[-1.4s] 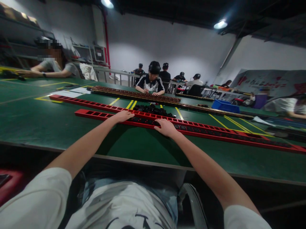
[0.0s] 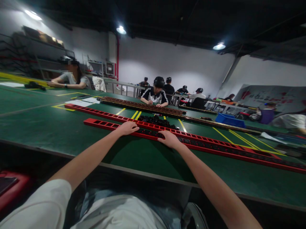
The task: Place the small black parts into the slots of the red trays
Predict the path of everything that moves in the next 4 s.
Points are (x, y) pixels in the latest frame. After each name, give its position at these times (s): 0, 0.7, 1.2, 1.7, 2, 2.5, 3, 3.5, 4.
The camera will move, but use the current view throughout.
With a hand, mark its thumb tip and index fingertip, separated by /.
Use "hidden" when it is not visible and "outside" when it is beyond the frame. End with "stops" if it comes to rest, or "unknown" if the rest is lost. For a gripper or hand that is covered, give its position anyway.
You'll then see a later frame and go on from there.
left hand: (139, 128)/(136, 131) (143, 130)/(140, 132) (144, 130)/(141, 131) (143, 130)/(144, 131) (146, 131)/(145, 131) (147, 132)/(145, 132) (146, 131)/(144, 132) (148, 135)/(145, 132) (147, 138)/(145, 131)

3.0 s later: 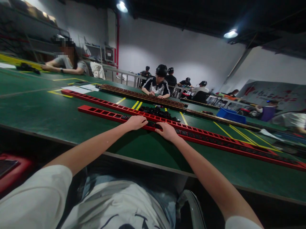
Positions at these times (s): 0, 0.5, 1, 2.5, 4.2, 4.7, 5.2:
long red slotted tray: (160, 129) (161, 129) (161, 129) (159, 124) (154, 122) stops
long red slotted tray: (159, 119) (159, 119) (159, 119) (159, 119) (151, 113) (148, 126) (150, 124)
left hand: (148, 122)/(145, 123) (149, 126)/(146, 122) (148, 129)/(147, 122) (118, 115)/(119, 110) (103, 94)/(97, 95) (105, 116)/(101, 117) (111, 115)/(108, 115)
right hand: (155, 130)/(156, 124) (157, 130)/(158, 124) (158, 130)/(159, 124) (176, 124)/(177, 125) (196, 128)/(198, 131) (189, 141)/(193, 142) (185, 137)/(189, 138)

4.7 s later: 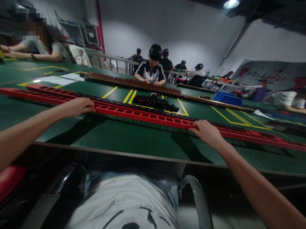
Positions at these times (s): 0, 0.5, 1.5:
long red slotted tray: (146, 116) (148, 114) (144, 131)
left hand: (95, 109)/(91, 111) (103, 107)/(100, 108) (86, 125)/(82, 125)
right hand: (190, 128)/(193, 129) (185, 125)/(189, 125) (192, 144)/(197, 146)

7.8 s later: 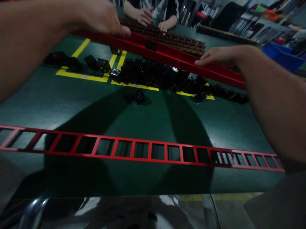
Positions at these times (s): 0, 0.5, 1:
long red slotted tray: (160, 53) (155, 81) (155, 80)
right hand: (193, 61)/(199, 68) (193, 89)/(202, 94) unknown

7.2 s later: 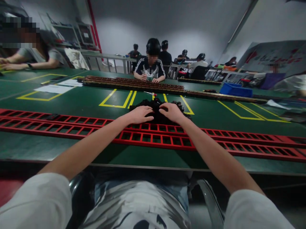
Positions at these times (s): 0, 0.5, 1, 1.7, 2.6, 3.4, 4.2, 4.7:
right hand: (160, 111)/(158, 110) (161, 118)/(153, 114) (158, 118)/(153, 114) (159, 117)/(155, 115) (159, 119)/(153, 119) (155, 127)/(152, 121) stops

